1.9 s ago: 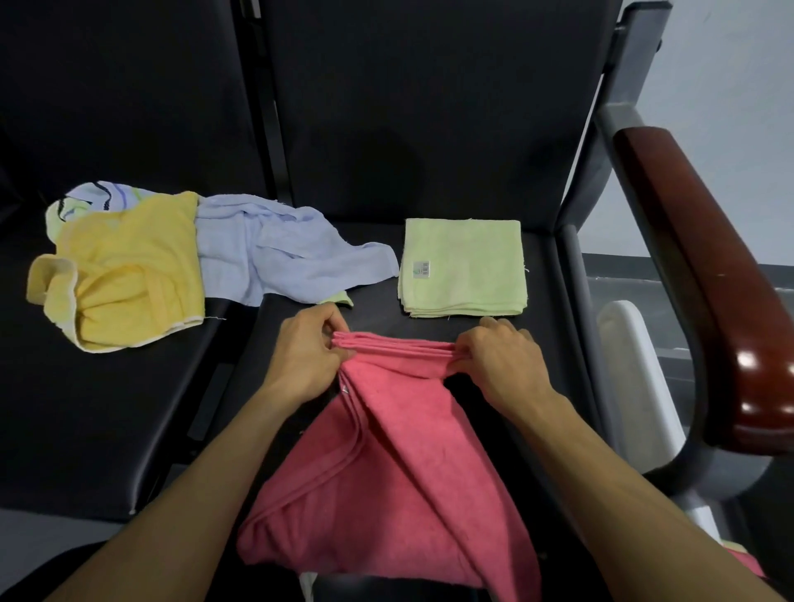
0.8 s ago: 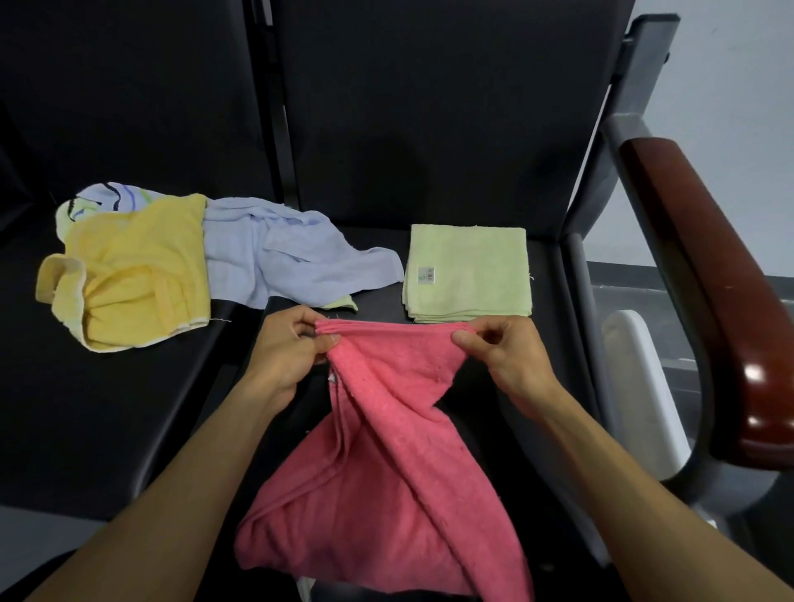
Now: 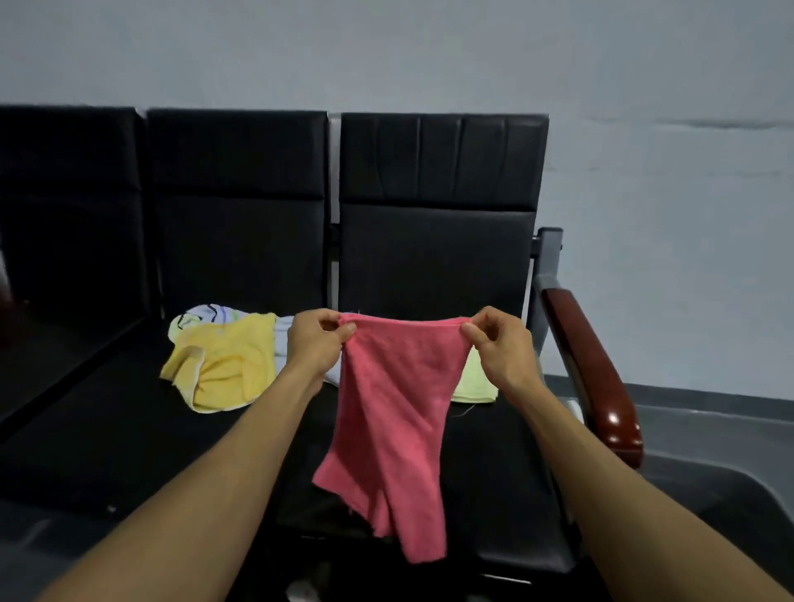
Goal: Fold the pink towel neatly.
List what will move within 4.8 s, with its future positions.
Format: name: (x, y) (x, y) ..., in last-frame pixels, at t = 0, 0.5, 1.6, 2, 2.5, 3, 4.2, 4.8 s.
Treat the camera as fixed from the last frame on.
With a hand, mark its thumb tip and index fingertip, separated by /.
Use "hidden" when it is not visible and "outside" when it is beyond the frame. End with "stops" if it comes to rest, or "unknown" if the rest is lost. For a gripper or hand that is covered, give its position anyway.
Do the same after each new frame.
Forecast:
pink towel: (395, 422) (396, 382) (403, 478) (407, 471) (409, 455) (408, 465) (410, 452) (408, 455)
left hand: (351, 327)/(353, 324) (335, 288)/(336, 283) (362, 376)/(366, 386) (380, 381)/(381, 395) (377, 406)/(379, 397) (377, 450)/(388, 418) (395, 429)/(392, 406) (384, 421)/(368, 402)
right hand: (465, 323)/(467, 335) (482, 283)/(488, 299) (466, 383)/(465, 394) (453, 385)/(451, 397) (445, 421)/(446, 404) (442, 443)/(433, 427) (419, 425)/(420, 404) (426, 426)/(437, 405)

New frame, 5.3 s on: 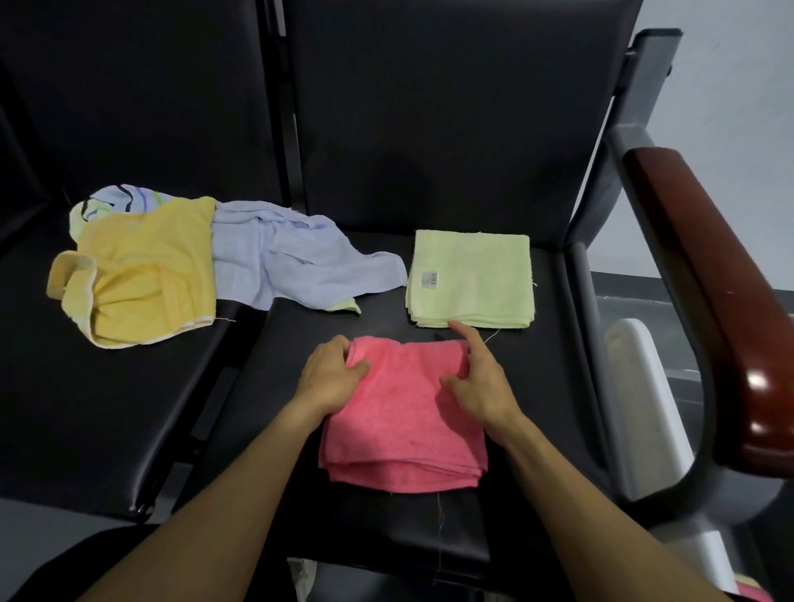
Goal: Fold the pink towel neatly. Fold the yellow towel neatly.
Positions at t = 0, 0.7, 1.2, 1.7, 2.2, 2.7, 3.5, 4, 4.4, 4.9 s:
pink towel: (404, 413) (418, 387) (462, 283) (463, 286) (443, 283) (471, 271) stops
yellow towel: (143, 273) (143, 273) (143, 273) (143, 273) (143, 273) (143, 273) (131, 305) (93, 316) (108, 311) (85, 311)
left hand: (365, 361)/(351, 367) (366, 358)/(388, 341) (409, 262)/(431, 242) (436, 251)/(437, 236) (412, 265)/(405, 235) (206, 286)/(198, 258) (159, 363)/(155, 360) (154, 300)/(165, 342) (155, 306)/(149, 272) (71, 257)/(98, 269)
right hand: (447, 380)/(450, 325) (477, 360)/(442, 354) (525, 273)/(493, 248) (500, 248)/(493, 236) (448, 249)/(456, 220) (232, 301)/(226, 279) (170, 342)/(184, 327) (64, 213)/(70, 229) (118, 180)/(105, 196) (125, 309)/(160, 298)

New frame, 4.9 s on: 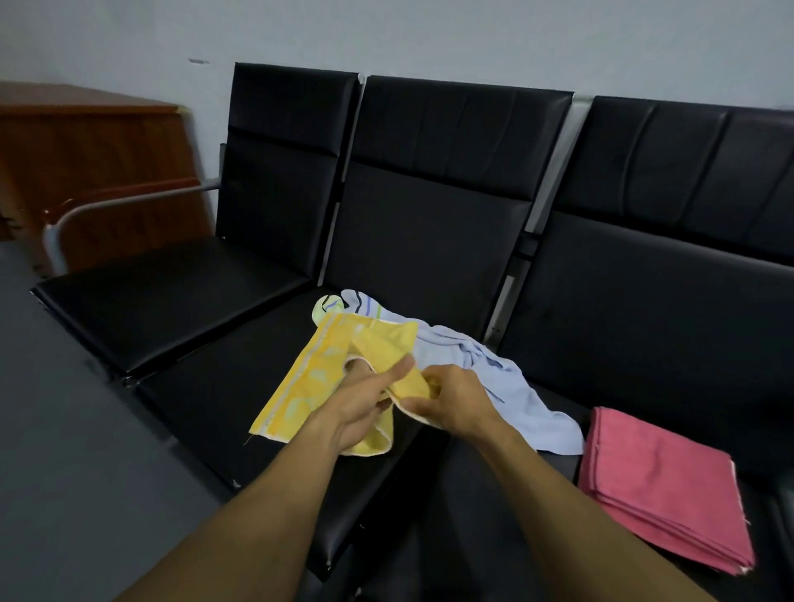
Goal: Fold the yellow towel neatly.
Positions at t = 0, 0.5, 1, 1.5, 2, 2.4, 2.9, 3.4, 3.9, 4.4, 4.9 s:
yellow towel: (341, 376) (379, 344) (496, 476) (468, 515) (472, 508) (505, 554) (504, 557) (521, 564) (482, 512) (476, 509) (471, 513)
left hand: (417, 359)/(401, 363) (442, 340)/(431, 317) (695, 478)/(666, 425) (672, 549)/(604, 475) (618, 479)/(630, 465) (611, 487)/(613, 491) (620, 473)/(616, 504) (634, 494)/(632, 504) (662, 529)/(658, 533) (639, 495)/(649, 496) (661, 502)/(651, 507)
right hand: (405, 398)/(426, 398) (498, 372)/(507, 377) (735, 531)/(747, 551) (695, 564)/(693, 549) (714, 543)/(712, 531) (684, 564)/(670, 497) (690, 572)/(684, 484) (741, 521)/(714, 502) (664, 525)/(664, 541) (647, 530)/(658, 538) (635, 536)/(639, 534)

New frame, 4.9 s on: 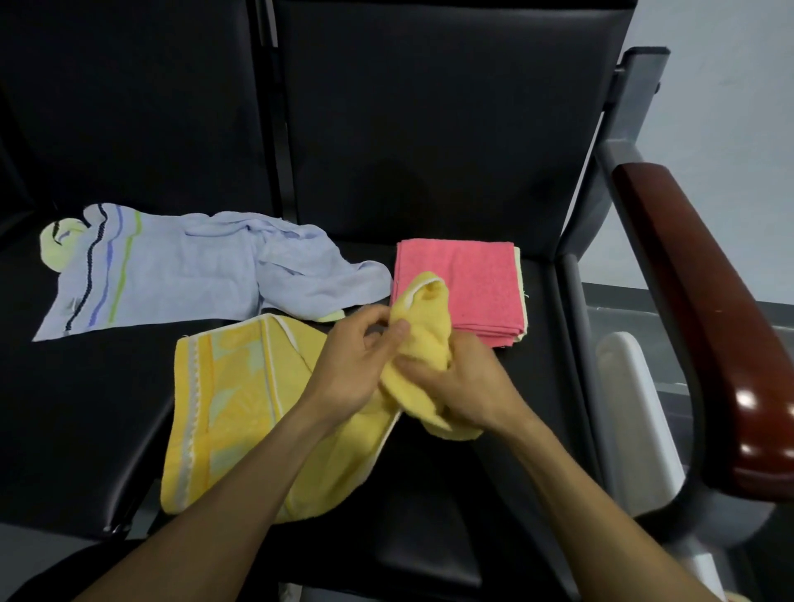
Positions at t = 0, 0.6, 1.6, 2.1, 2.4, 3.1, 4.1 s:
yellow towel: (285, 397) (373, 403) (393, 379) (416, 348) (406, 354) (401, 349) (400, 376)
left hand: (411, 317)/(413, 324) (401, 323)/(412, 311) (391, 322)/(390, 312) (406, 375)/(417, 328) (366, 316)/(368, 308) (395, 303)/(394, 314) (408, 308)/(391, 347)
right hand: (397, 359)/(408, 353) (387, 373)/(399, 328) (400, 343)/(414, 331) (433, 313)/(419, 324) (437, 381)/(457, 375) (439, 322)/(429, 311) (439, 320)/(424, 308)

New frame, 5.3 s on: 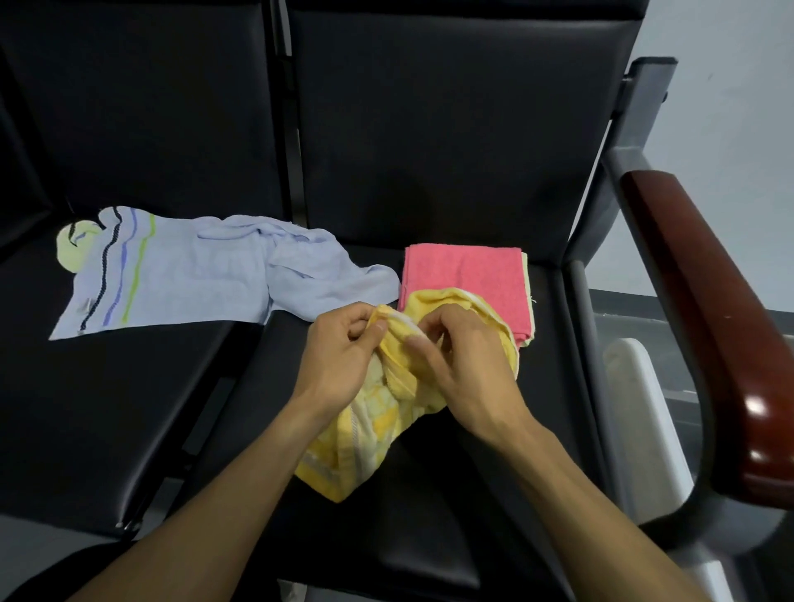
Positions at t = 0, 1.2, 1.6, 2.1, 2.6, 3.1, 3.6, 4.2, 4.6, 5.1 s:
yellow towel: (395, 387) (367, 388) (369, 393) (367, 389) (362, 384) (373, 371) (408, 314) (390, 394) (338, 335) (361, 340)
left hand: (381, 319)/(394, 330) (319, 308)/(324, 325) (278, 305)/(285, 320) (258, 305)/(268, 314) (243, 302)/(255, 306) (231, 287)/(250, 300) (83, 118)/(91, 131) outside outside outside
right hand: (413, 332)/(421, 340) (446, 337)/(478, 362) (477, 370)/(514, 383) (498, 354)/(513, 363) (511, 350)/(517, 351) (531, 311)/(530, 321) outside outside outside outside

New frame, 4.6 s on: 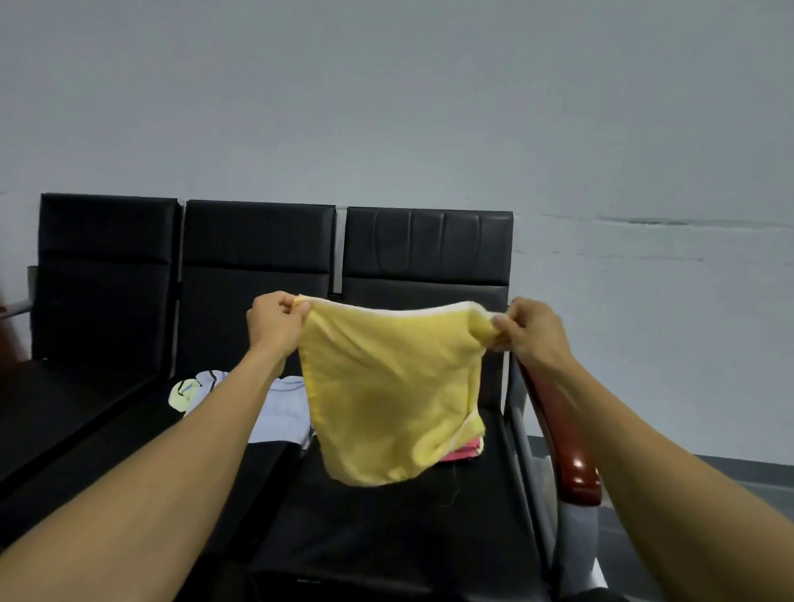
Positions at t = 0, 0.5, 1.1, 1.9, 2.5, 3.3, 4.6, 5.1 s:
yellow towel: (391, 387) (395, 394) (375, 377) (404, 403) (400, 420) (394, 509) (406, 522) (406, 523)
left hand: (303, 302)/(306, 305) (293, 304)/(297, 305) (302, 313)/(305, 318) (304, 308)/(306, 311) (277, 336)/(283, 344) (333, 420)/(333, 428) (406, 442)/(404, 441) (407, 442)/(404, 444)
right hand: (509, 305)/(517, 322) (507, 309)/(510, 322) (484, 316)/(488, 329) (511, 312)/(511, 326) (529, 331)/(528, 345) (469, 420)/(469, 431) (409, 438)/(406, 442) (419, 443)/(415, 435)

